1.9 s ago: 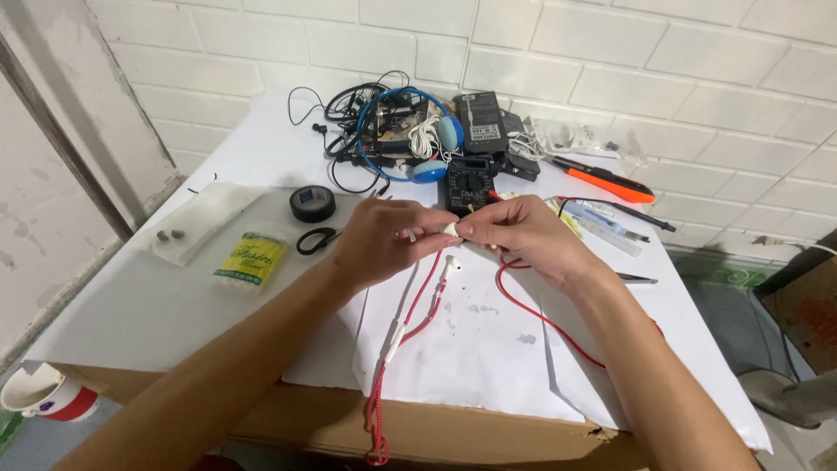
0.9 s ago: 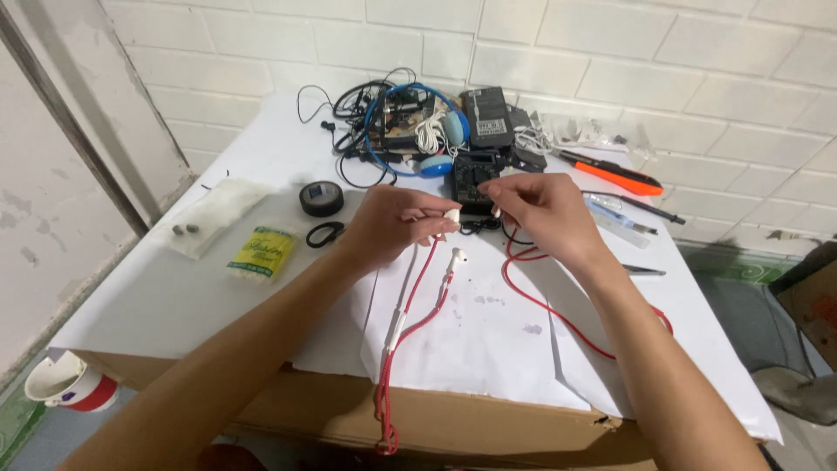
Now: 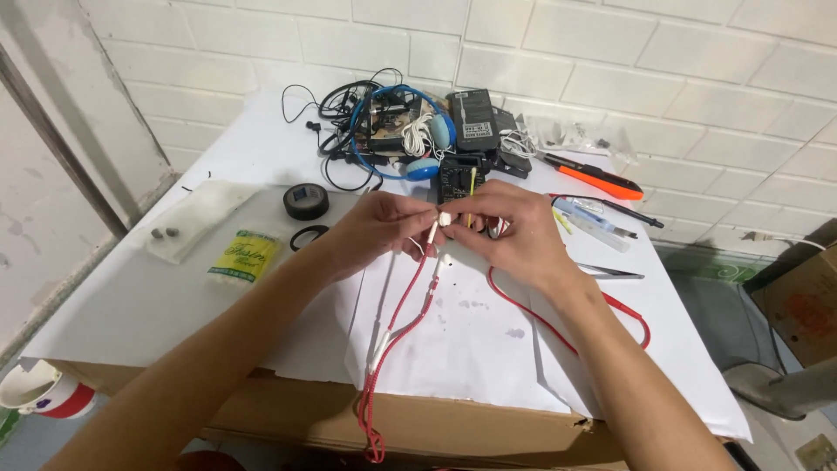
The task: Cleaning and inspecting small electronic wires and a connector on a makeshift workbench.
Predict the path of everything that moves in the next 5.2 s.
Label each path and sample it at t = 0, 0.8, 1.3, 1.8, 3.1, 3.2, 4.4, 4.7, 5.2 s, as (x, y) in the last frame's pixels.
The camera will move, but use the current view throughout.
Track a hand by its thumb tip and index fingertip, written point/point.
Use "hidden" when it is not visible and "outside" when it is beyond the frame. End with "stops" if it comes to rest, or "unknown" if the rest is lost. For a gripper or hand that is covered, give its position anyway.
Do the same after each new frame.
yellow cotton swab: (472, 190) (470, 189) (476, 188) (475, 187) (477, 189) (498, 166) (474, 193) (467, 196) (461, 203)
left hand: (433, 220)/(449, 223) (432, 223)/(441, 228) (432, 220)/(450, 224) (430, 218)/(447, 215) (426, 214)/(435, 217) stops
right hand: (451, 230)/(448, 213) (446, 239)/(445, 206) (449, 226)/(451, 207) (448, 225)/(448, 205) (443, 224)/(447, 194) (479, 193)/(465, 175) (475, 202)/(466, 187) (465, 206)/(458, 192) (459, 208)/(451, 196)

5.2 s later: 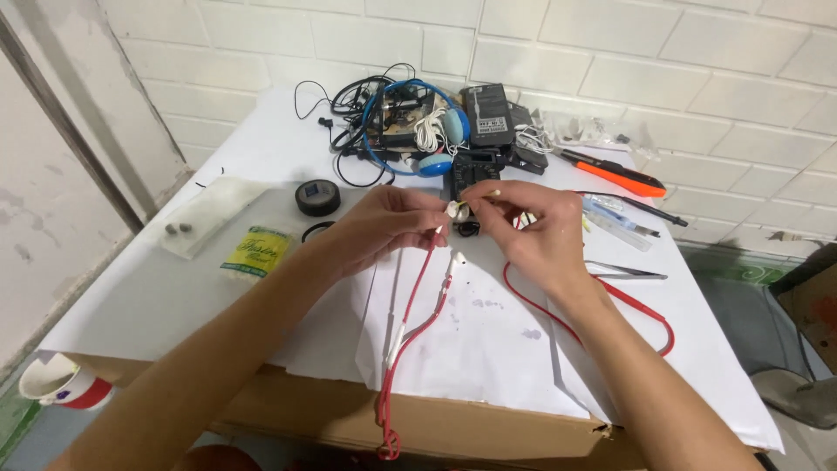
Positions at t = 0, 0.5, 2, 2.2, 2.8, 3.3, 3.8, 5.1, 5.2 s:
red-cabled earphones with white earbuds: (403, 323) (396, 322) (401, 324) (399, 323) (398, 320) (409, 314) (408, 312) stops
yellow cotton swab: (476, 199) (472, 201) (491, 184) (476, 199) hidden hidden hidden hidden hidden
left hand: (437, 218)/(450, 214) (441, 222)/(449, 221) (445, 226)/(454, 227) (445, 228)/(454, 227) (444, 222)/(449, 221) (441, 207)/(447, 197) (444, 216)/(451, 204) (438, 209)/(445, 201) (438, 208)/(445, 197)
right hand: (474, 205)/(466, 192) (469, 208)/(459, 198) (493, 192)/(486, 177) (480, 202)/(470, 194) (593, 178)/(603, 149) (466, 221)/(455, 191) (462, 213)/(463, 189) (463, 203)/(456, 182) (459, 211)/(454, 180)

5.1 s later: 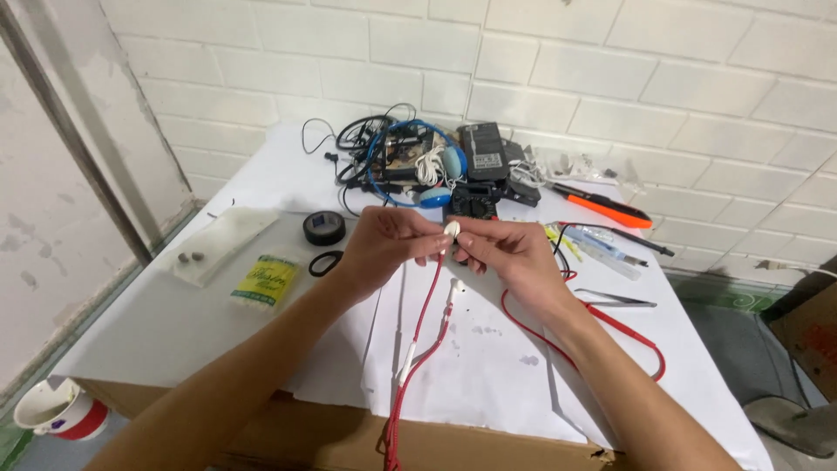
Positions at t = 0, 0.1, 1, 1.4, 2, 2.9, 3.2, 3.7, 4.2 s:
red-cabled earphones with white earbuds: (413, 343) (413, 340) (411, 342) (408, 343) (414, 355) (417, 350) (419, 340) (423, 326) (430, 337)
left hand: (437, 244)/(444, 236) (437, 244)/(444, 233) (439, 243)/(447, 241) (437, 241)/(442, 242) (443, 251)/(445, 256) (443, 243)/(451, 221) (450, 243)/(456, 228) (449, 221)/(460, 206) (447, 224)/(460, 234)
right hand: (461, 239)/(455, 219) (457, 246)/(453, 217) (460, 241)/(456, 226) (453, 245)/(448, 231) (456, 248)/(447, 239) (465, 240)/(457, 234) (463, 241)/(455, 237) (465, 228)/(459, 218) (451, 230)/(466, 216)

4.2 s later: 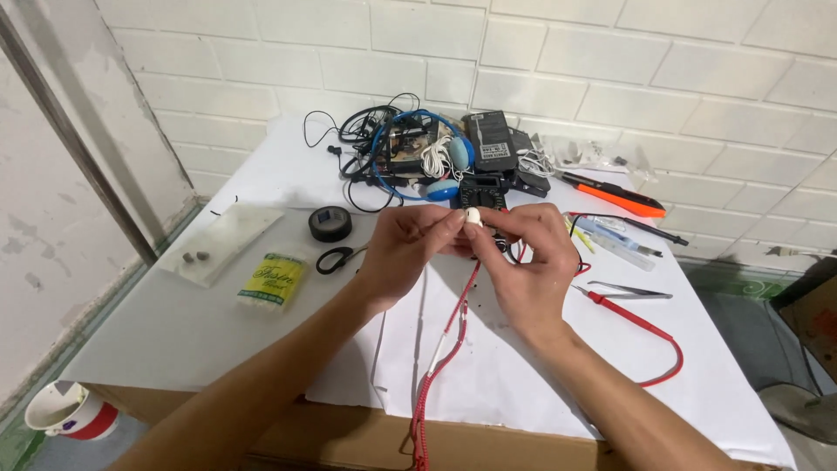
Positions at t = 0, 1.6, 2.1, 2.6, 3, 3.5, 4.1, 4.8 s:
red-cabled earphones with white earbuds: (445, 334) hidden hidden (448, 394) (492, 470) outside (489, 400) (571, 377)

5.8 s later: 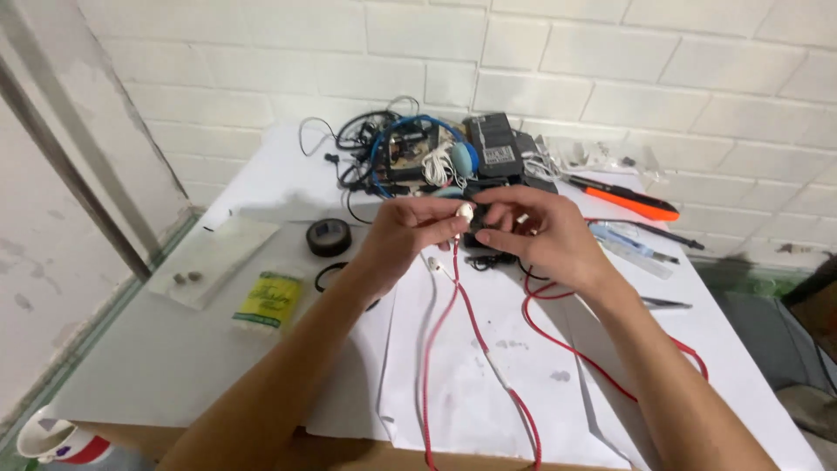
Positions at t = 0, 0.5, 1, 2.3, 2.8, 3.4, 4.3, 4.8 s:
left hand: (464, 223)/(467, 209) (459, 240)/(467, 225) (462, 244)/(459, 259) (468, 233)/(472, 232) (474, 235)/(480, 231) (485, 229)/(486, 214) (452, 213)/(459, 205) (469, 240)/(481, 241)
right hand: (481, 246)/(479, 206) (479, 240)/(469, 220) (469, 253)/(464, 237) (485, 240)/(476, 218) (505, 219)/(496, 208) (491, 220)/(498, 215) (470, 223)/(464, 239) (477, 245)/(470, 259)

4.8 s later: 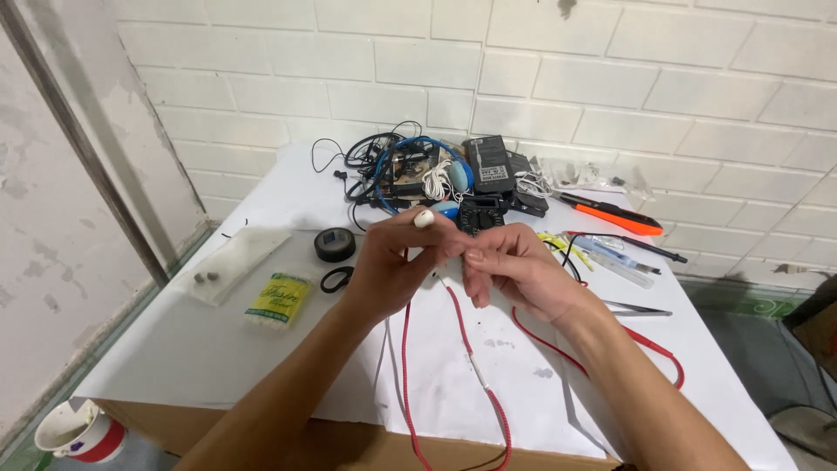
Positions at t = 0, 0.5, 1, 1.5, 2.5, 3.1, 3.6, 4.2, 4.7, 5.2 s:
left hand: (459, 245)/(470, 245) (468, 251)/(479, 251) (473, 260)/(481, 256) (471, 259)/(479, 259) (464, 243)/(474, 242) (455, 232)/(462, 239) (453, 224)/(456, 224) (455, 233)/(444, 227) (462, 235)/(446, 231) (457, 227)/(460, 196)
right hand: (468, 252)/(462, 266) (478, 262)/(469, 268) (483, 268)/(472, 273) (479, 271)/(472, 278) (482, 260)/(481, 258) (459, 241)/(463, 227) (752, 188)/(761, 199) (463, 240)/(464, 223) (468, 245)/(475, 233) (472, 224)/(463, 224)

